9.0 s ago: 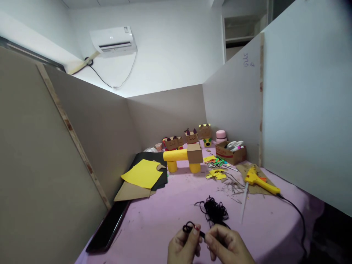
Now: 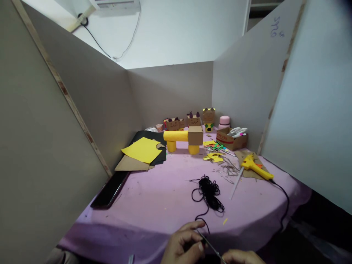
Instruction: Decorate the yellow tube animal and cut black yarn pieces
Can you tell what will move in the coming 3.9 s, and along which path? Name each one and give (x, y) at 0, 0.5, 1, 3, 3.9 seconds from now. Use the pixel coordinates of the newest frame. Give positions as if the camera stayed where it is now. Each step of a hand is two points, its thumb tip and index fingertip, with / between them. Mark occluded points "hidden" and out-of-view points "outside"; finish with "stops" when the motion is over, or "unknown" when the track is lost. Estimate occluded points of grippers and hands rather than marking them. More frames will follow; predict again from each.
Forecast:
folded length of black yarn: (200, 239) hidden hidden (187, 204) (189, 218)
black-handled scissors: hidden (246, 139) hidden (203, 188) (198, 196)

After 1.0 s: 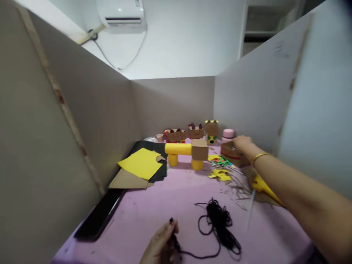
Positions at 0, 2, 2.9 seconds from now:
folded length of black yarn: hidden (200, 250) outside
black-handled scissors: hidden (220, 227) (214, 238)
right hand: (232, 146)/(233, 143) (209, 240)/(210, 218) (209, 252)/(206, 237)

